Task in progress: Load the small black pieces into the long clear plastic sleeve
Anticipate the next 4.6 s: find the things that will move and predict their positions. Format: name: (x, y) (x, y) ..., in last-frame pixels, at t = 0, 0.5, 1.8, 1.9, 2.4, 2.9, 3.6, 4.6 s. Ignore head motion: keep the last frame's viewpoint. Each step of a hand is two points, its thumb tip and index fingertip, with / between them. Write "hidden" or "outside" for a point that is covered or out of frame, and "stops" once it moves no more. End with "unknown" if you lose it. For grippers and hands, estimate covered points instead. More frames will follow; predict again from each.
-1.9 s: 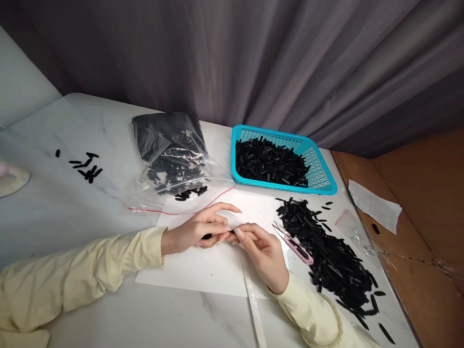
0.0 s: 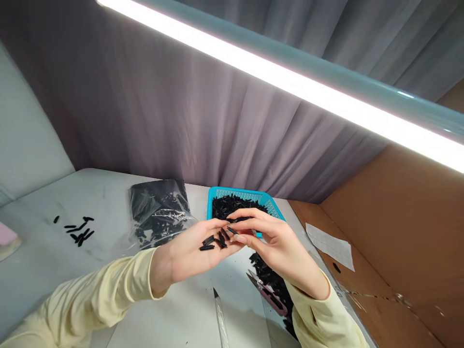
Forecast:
handful of small black pieces: (215, 242) (209, 248) (206, 253) (205, 252) (206, 250) (205, 252) (204, 254) (210, 239)
small black piece: (233, 230) (238, 229) (240, 237) (240, 237) (243, 231) (245, 232) (245, 233) hidden
left hand: (229, 223)/(231, 221) (230, 227)/(242, 224) (231, 237)/(248, 229) (231, 235)/(246, 228) (235, 232)/(252, 223) (236, 230)/(255, 226) (237, 236)/(256, 229) (230, 213)/(216, 235)
right hand: (238, 232)/(227, 231) (249, 230)/(236, 231) (250, 238)/(239, 225) (252, 238)/(238, 229) (251, 227)/(245, 229) (256, 229)/(249, 233) (258, 228)/(250, 231) (230, 276)/(228, 257)

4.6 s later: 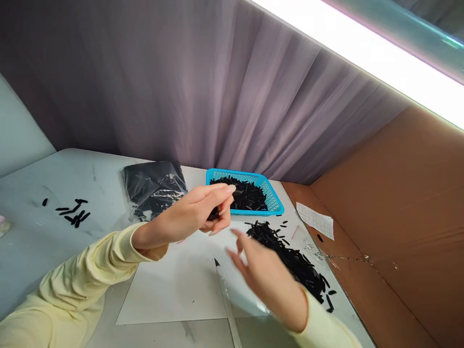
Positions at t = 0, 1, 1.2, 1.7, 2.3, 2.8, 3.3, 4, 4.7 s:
white-wrapped craft knife: (228, 307) (258, 258) (252, 257) hidden (312, 256) (267, 260) (227, 249) (305, 253) (262, 255)
handful of small black pieces: (214, 214) (180, 191) (180, 204) hidden hidden hidden hidden hidden hidden
small black piece: hidden hidden hidden hidden (216, 197) (216, 200) (211, 184) (215, 195) (215, 195)
left hand: (234, 189)/(221, 210) (203, 172)/(179, 192) (205, 178)/(179, 204) (200, 197)/(175, 227) (205, 200)/(185, 225) (205, 197)/(187, 224) (203, 181)/(190, 207) (204, 189)/(188, 217) (203, 185)/(188, 214)
right hand: (230, 248)/(228, 231) (233, 259)/(236, 281) (227, 259)/(231, 274) (243, 211)/(245, 217) (232, 212)/(229, 228) (232, 219)/(216, 229) (218, 207)/(205, 184) (235, 205)/(225, 217) (235, 219)/(212, 216)

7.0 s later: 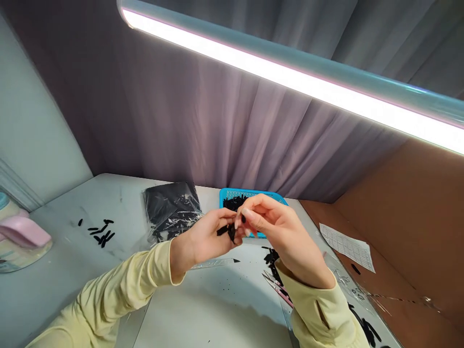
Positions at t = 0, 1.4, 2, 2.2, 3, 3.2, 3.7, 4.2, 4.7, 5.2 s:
white-wrapped craft knife: (209, 264) (209, 264) (209, 264) (222, 269) (265, 287) (257, 281) hidden (298, 288) (295, 288) (241, 300)
small black piece: (243, 218) (245, 233) (243, 232) (240, 234) (225, 248) (228, 253) (222, 249) (220, 247) (219, 247) (216, 245)
right hand: (241, 211)/(242, 220) (248, 236)/(246, 237) (237, 260)/(238, 262) (224, 275)/(215, 274) (240, 295)/(239, 302) (238, 295)/(235, 303) (250, 253)/(248, 266) (237, 257)/(228, 262) (234, 258)/(224, 261) (225, 262)/(212, 264)

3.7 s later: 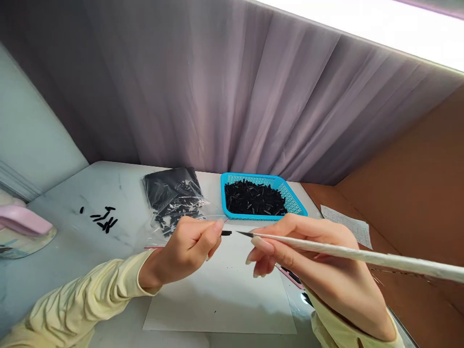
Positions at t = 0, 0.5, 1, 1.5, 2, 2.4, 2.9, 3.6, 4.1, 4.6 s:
white-wrapped craft knife: hidden (322, 279) (316, 278) (251, 288) (300, 273) (331, 256) (255, 282) (253, 273) (262, 206) (246, 277)
handful of small black pieces: hidden hidden hidden hidden hidden (202, 227) (200, 227) (201, 233) (206, 236) (207, 245)
small black piece: (226, 233) (223, 231) (223, 231) (219, 229) (221, 227) (219, 220) (219, 220) (222, 224) hidden hidden
left hand: (217, 223)/(202, 257) (216, 223)/(206, 259) (216, 223)/(211, 258) (214, 220)/(212, 251) (215, 218)/(205, 255) (217, 212)/(194, 239) (217, 216)/(193, 233) (220, 219)/(193, 242) (219, 210)/(238, 228) (226, 218)/(227, 242)
right hand: (257, 238)/(255, 251) (242, 241)/(233, 247) (238, 242)/(229, 245) (229, 246)/(216, 248) (249, 216)/(242, 219) (251, 221)/(252, 236) (240, 233)/(221, 223) (236, 232)/(225, 232) (261, 187)/(258, 190) (233, 239)/(212, 236)

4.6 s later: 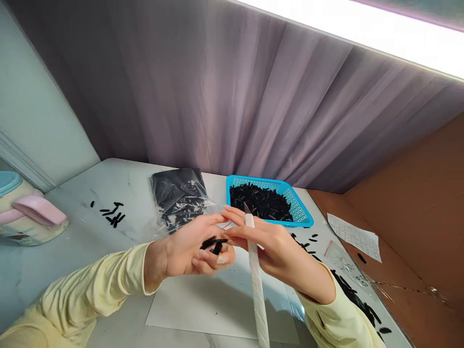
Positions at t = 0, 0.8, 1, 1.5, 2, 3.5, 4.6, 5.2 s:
white-wrapped craft knife: (256, 276) (263, 275) (279, 278) (265, 276) (260, 277) (235, 266) (240, 267) (243, 258)
handful of small black pieces: (214, 245) (211, 243) (209, 240) (210, 246) (210, 244) (213, 253) (210, 233) (208, 237)
small black piece: hidden (233, 222) (236, 226) (231, 232) (232, 230) hidden hidden hidden
left hand: (232, 219)/(234, 243) (233, 214)/(227, 251) (229, 212)/(226, 261) (229, 223)/(208, 257) (230, 221)/(206, 251) (232, 218)/(240, 252) (234, 223)/(237, 208) (230, 219)/(236, 203)
right hand: (239, 240)/(220, 236) (243, 229)/(228, 232) (245, 230)/(233, 238) (239, 237)/(222, 229) (237, 237)/(222, 230) (227, 245)/(213, 245) (229, 234)/(232, 230) (234, 222)/(239, 226)

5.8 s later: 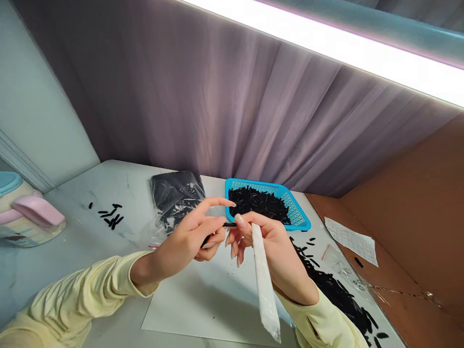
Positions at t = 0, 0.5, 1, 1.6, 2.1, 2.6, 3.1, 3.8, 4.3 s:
white-wrapped craft knife: (264, 276) (266, 281) (262, 279) (256, 275) (253, 277) (249, 270) (270, 218) (241, 288) (235, 290)
handful of small black pieces: (206, 241) (204, 244) (204, 246) (205, 243) (207, 242) (206, 243) (213, 228) hidden hidden
left hand: (225, 216)/(235, 207) (227, 218)/(238, 212) (227, 220)/(238, 214) (227, 219)/(238, 210) (227, 220)/(237, 212) (227, 222)/(237, 210) (225, 218)/(233, 214) (231, 275)/(226, 280) (234, 274)/(222, 281)
right hand: (236, 217)/(233, 234) (238, 219)/(237, 236) (239, 221)/(237, 238) (240, 222)/(232, 228) (238, 226)/(231, 233) (234, 234)/(233, 228) (262, 198)/(262, 199) (247, 262)/(251, 274) (253, 268)/(244, 260)

